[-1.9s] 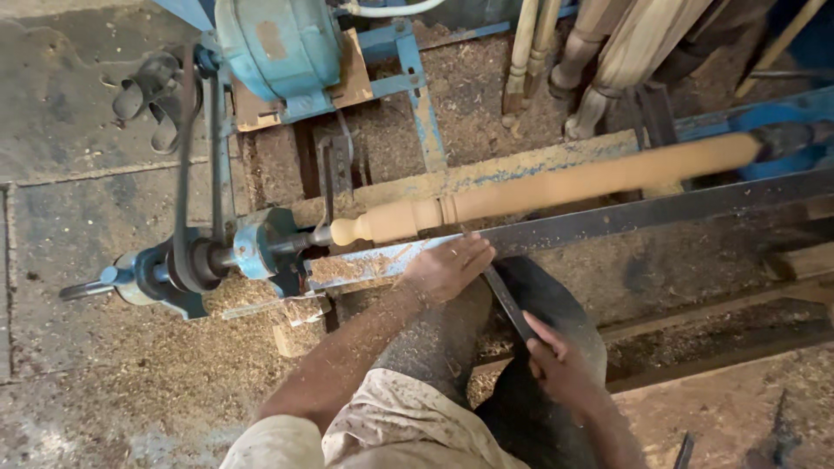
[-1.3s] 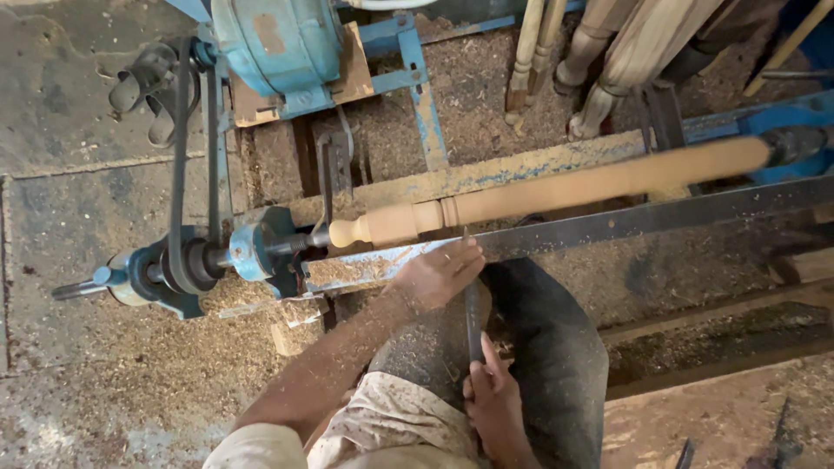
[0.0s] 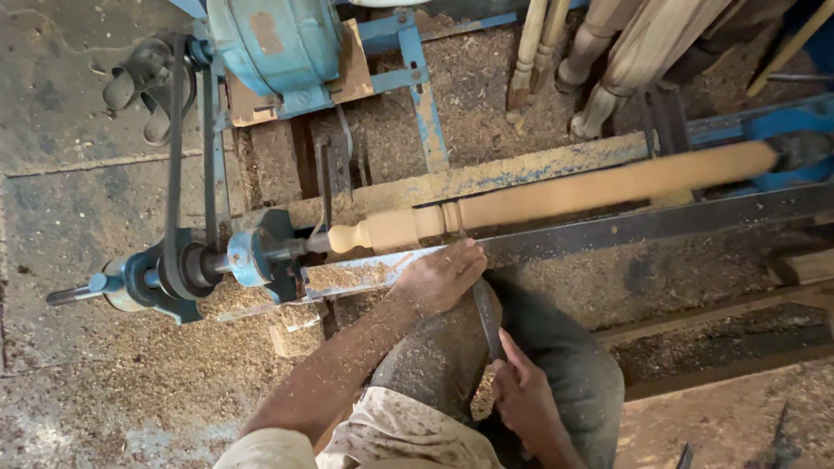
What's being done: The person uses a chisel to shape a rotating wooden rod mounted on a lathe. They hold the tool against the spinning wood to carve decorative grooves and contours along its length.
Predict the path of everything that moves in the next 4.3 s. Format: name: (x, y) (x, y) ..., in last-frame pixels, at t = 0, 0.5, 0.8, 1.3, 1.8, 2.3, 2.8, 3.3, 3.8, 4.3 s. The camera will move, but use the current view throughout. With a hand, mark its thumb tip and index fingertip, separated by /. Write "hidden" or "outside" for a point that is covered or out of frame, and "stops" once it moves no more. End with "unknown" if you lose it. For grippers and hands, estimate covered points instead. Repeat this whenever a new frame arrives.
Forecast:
dark flat steel chisel: (487, 319) (491, 322) (494, 322) (491, 320) (488, 322) (503, 322) (484, 328) (494, 318) (626, 376) (510, 329)
left hand: (463, 283)/(479, 261) (468, 279)/(482, 260) (464, 283)/(481, 262) (461, 284)/(478, 261) (461, 281)/(478, 261) (465, 286)/(487, 264) (465, 282)/(480, 264) (467, 277)/(483, 258) (597, 365)/(603, 355) (492, 289)/(522, 278)
right hand: (495, 365)/(497, 335) (499, 361)/(499, 330) (507, 364)/(506, 332) (501, 364)/(500, 331) (497, 363)/(496, 328) (522, 367)/(518, 335) (487, 369)/(491, 336) (509, 363)/(508, 330) (630, 402)/(655, 395) (511, 366)/(508, 347)

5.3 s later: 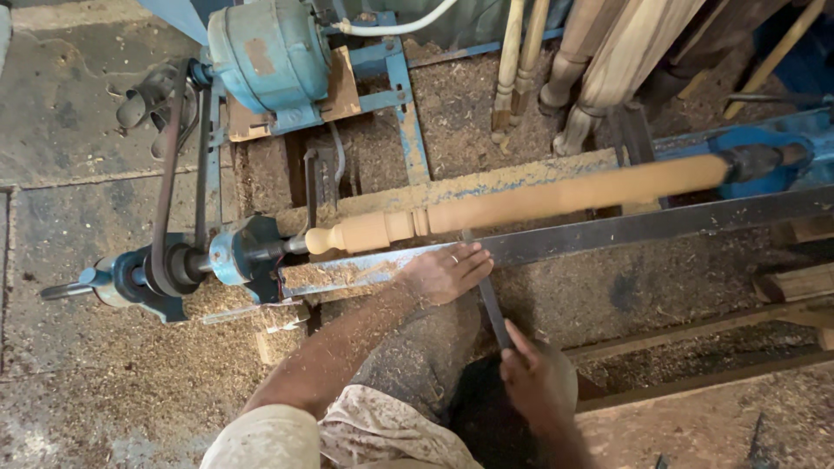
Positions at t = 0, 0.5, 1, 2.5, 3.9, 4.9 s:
dark flat steel chisel: (494, 315) (482, 317) (491, 310) (492, 306) (542, 322) hidden
long shiny steel chisel: (661, 462) (661, 462) (661, 462) (661, 462) (661, 462) outside
left hand: (468, 279)/(488, 258) (465, 282)/(486, 260) (468, 279)/(482, 258) (458, 273)/(471, 252) (450, 267)/(445, 238) (620, 378)/(645, 357)
right hand: (508, 353)/(511, 323) (482, 361)/(487, 331) (506, 352)/(506, 320) (511, 338)/(507, 310) (556, 372)/(566, 345) (618, 464)/(625, 454)

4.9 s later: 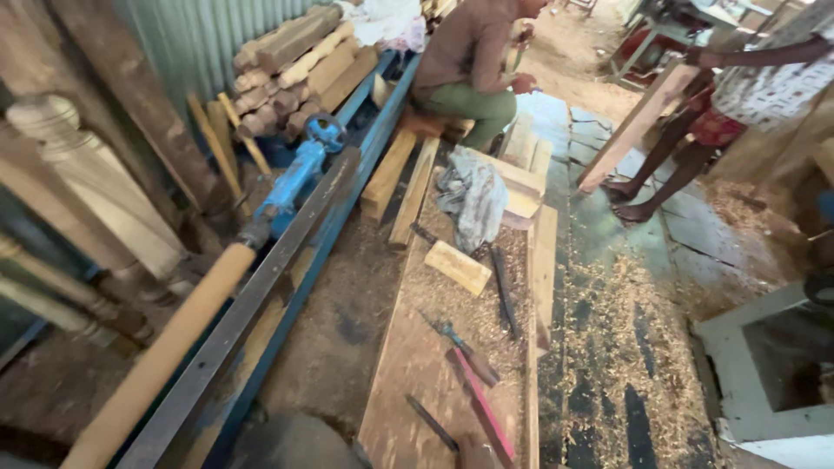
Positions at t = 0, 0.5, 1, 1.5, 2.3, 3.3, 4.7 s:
long shiny steel chisel: (435, 426) outside outside outside outside (169, 468) outside
left hand: (324, 398)/(327, 369) outside outside outside outside outside/(185, 455) outside
right hand: (441, 424)/(440, 412) outside outside outside outside outside/(220, 455) outside

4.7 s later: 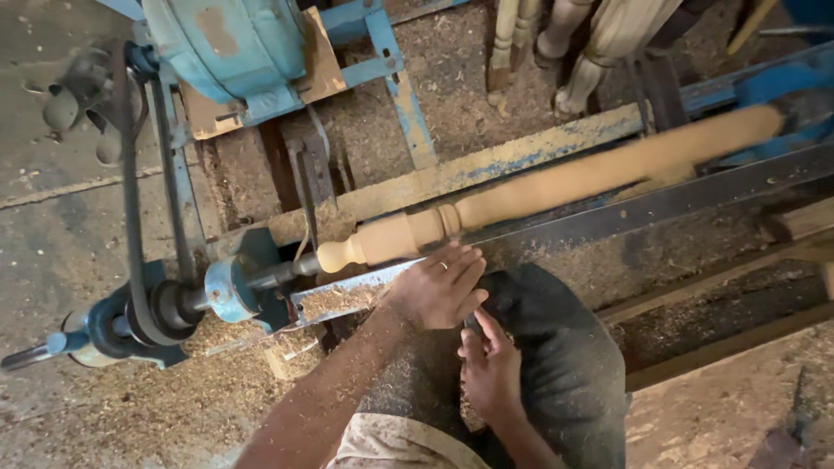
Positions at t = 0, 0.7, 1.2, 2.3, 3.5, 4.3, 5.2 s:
long shiny steel chisel: (473, 328) (521, 284) (473, 322) (491, 297) (413, 343) (484, 306) (499, 287)
left hand: (483, 295)/(478, 261) (481, 305)/(488, 258) (481, 301)/(473, 264) (473, 303)/(470, 262) (467, 291)/(461, 265) (478, 297)/(472, 257) (463, 295)/(485, 258)
right hand: (467, 335)/(471, 310) (528, 298)/(516, 272) (468, 334)/(470, 308) (495, 304)/(483, 288) (422, 318)/(420, 308) (480, 308)/(470, 304) (503, 297)/(498, 292)

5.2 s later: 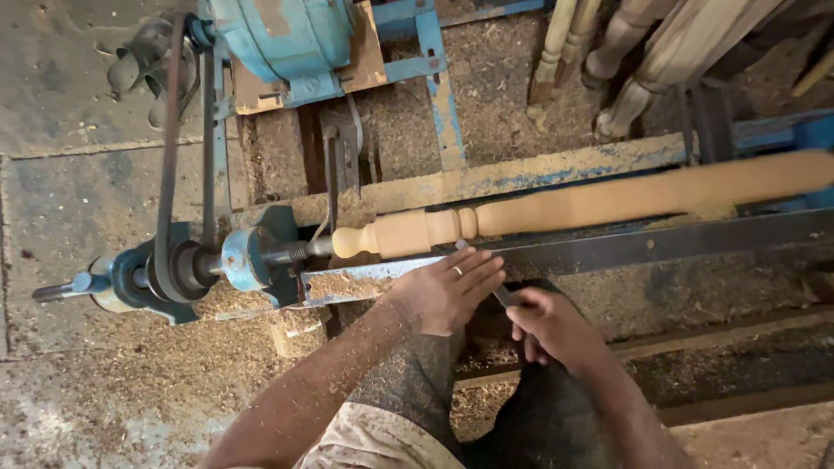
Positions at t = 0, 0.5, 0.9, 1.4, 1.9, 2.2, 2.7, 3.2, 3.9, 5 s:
long shiny steel chisel: (509, 302) (481, 331) (457, 346) (480, 326) (483, 321) (502, 311) (502, 304) (469, 331) (509, 340) (487, 327)
left hand: (471, 305)/(499, 271) (482, 309)/(486, 275) (473, 309)/(479, 284) (480, 316)/(488, 280) (476, 321)/(488, 284) (480, 327)/(502, 283) (476, 320)/(495, 276) (478, 314)/(482, 279) (483, 329)/(501, 292) (447, 312)/(470, 287)
right hand: (513, 313)/(508, 308) (468, 331)/(474, 309) (446, 334)/(446, 317) (472, 331)/(472, 309) (478, 326)/(475, 303) (503, 318)/(501, 295) (505, 318)/(504, 292) (459, 331)/(460, 320) (510, 318)/(492, 334) (492, 343)/(486, 312)

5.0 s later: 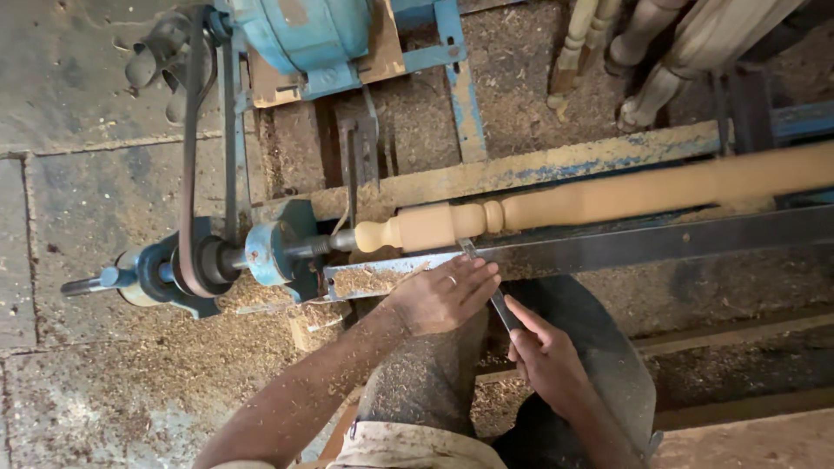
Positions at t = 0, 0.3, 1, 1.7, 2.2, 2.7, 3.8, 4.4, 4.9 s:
long shiny steel chisel: (508, 318) (507, 319) (507, 319) (512, 313) (509, 314) (509, 315) (531, 307) (512, 313) (519, 312)
left hand: (468, 303)/(492, 278) (476, 301)/(493, 278) (480, 298)/(495, 277) (476, 297)/(504, 273) (480, 297)/(496, 273) (484, 294)/(498, 273) (480, 296)/(517, 271) (486, 293)/(501, 273) (486, 294)/(504, 273)
right hand: (513, 334)/(507, 302) (511, 337)/(507, 304) (510, 336)/(507, 303) (518, 333)/(512, 301) (512, 332)/(508, 299) (513, 334)/(508, 300) (539, 327)/(532, 292) (519, 333)/(512, 301) (526, 329)/(520, 298)

